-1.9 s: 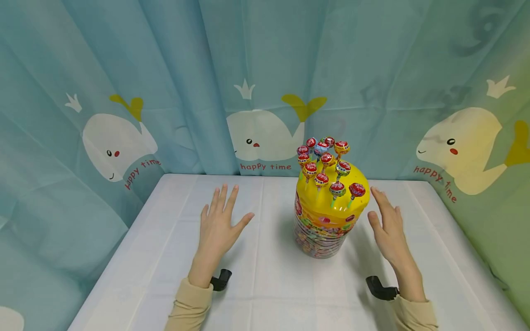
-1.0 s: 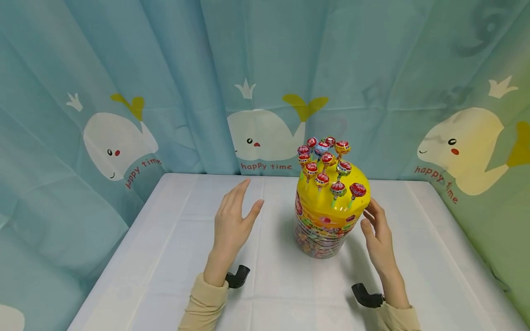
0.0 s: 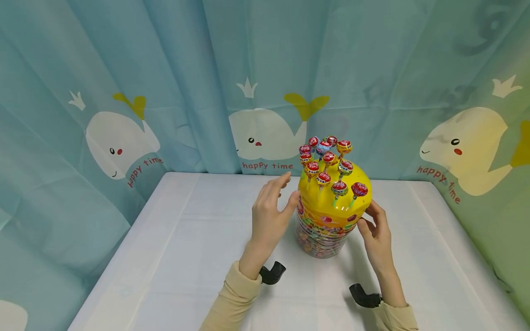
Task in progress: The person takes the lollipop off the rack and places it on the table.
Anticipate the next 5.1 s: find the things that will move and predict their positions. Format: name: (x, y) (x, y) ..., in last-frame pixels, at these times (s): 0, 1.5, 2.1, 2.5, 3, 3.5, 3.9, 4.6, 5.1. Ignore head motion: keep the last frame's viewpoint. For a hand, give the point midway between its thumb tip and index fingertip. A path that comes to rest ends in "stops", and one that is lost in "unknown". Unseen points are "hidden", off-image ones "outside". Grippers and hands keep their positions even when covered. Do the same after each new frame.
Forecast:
orange wrapped lollipop: (311, 168) (311, 167) (306, 161) (294, 165) (284, 177) (277, 185) (276, 193) (278, 204) (279, 207)
left hand: (295, 184) (307, 177) (304, 173) (294, 176) (284, 186) (277, 193) (276, 202) (277, 211) (278, 213)

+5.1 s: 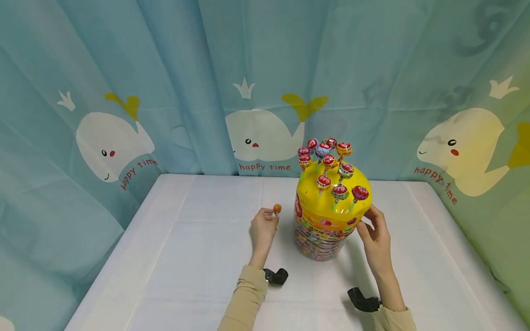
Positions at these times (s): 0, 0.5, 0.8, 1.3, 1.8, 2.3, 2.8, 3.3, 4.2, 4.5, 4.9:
orange wrapped lollipop: (323, 182) (323, 182) (323, 182) (323, 182) (323, 182) (323, 182) (323, 182) (323, 182) (322, 181) (323, 178) (312, 173)
left hand: (276, 215) (276, 217) (275, 215) (277, 206) (281, 199) (289, 198) (305, 199) (317, 194) (321, 192) (320, 190) (311, 185)

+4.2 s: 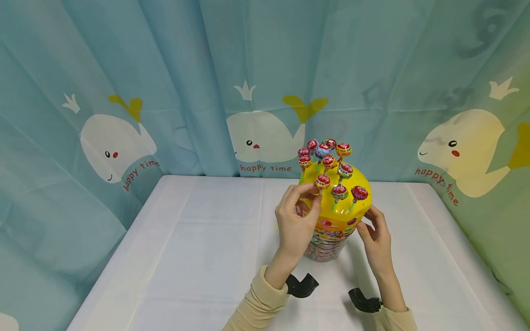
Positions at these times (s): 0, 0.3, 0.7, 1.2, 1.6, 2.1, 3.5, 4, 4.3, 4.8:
orange wrapped lollipop: (322, 181) (323, 178) (312, 173) (297, 179) (285, 187) (275, 191) (271, 206) stops
left hand: (320, 192) (320, 190) (311, 185) (297, 190) (285, 197) (276, 200) (270, 214) stops

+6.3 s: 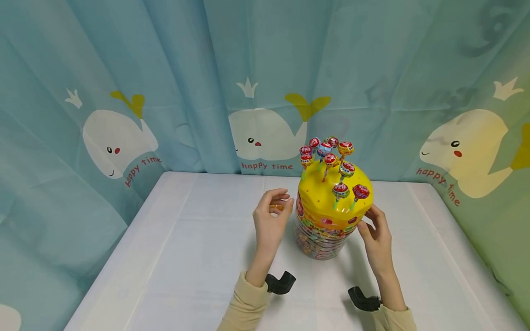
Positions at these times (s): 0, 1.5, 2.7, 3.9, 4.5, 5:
green wrapped lollipop: (340, 190) (340, 191) (338, 187) (301, 188) (281, 186) (273, 190)
left hand: (290, 196) (339, 197) (337, 191) (300, 194) (281, 191) (272, 194)

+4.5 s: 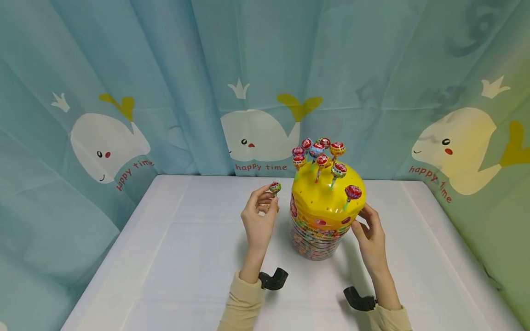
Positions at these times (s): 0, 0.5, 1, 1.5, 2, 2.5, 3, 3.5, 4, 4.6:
green wrapped lollipop: (275, 188) (266, 191) (261, 199) (258, 205) stops
left hand: (274, 192) (266, 196) (260, 204) (256, 208) (256, 210) (255, 211) (255, 211) (256, 207) (263, 198) (280, 195)

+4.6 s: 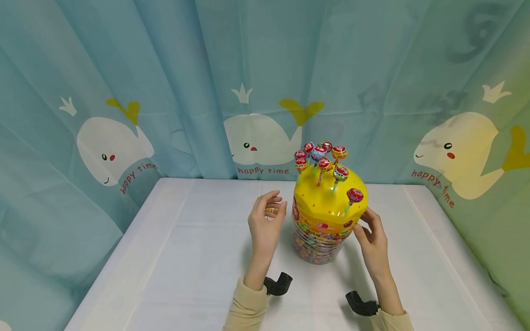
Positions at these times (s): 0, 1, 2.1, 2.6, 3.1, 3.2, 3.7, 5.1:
dark pink wrapped lollipop: (354, 195) (354, 195) (354, 195) (355, 196) (356, 193) (359, 194) (333, 196) (259, 192)
left hand: (283, 198) (311, 196) (348, 199) (353, 199) (355, 197) (356, 197) (331, 198) (258, 195)

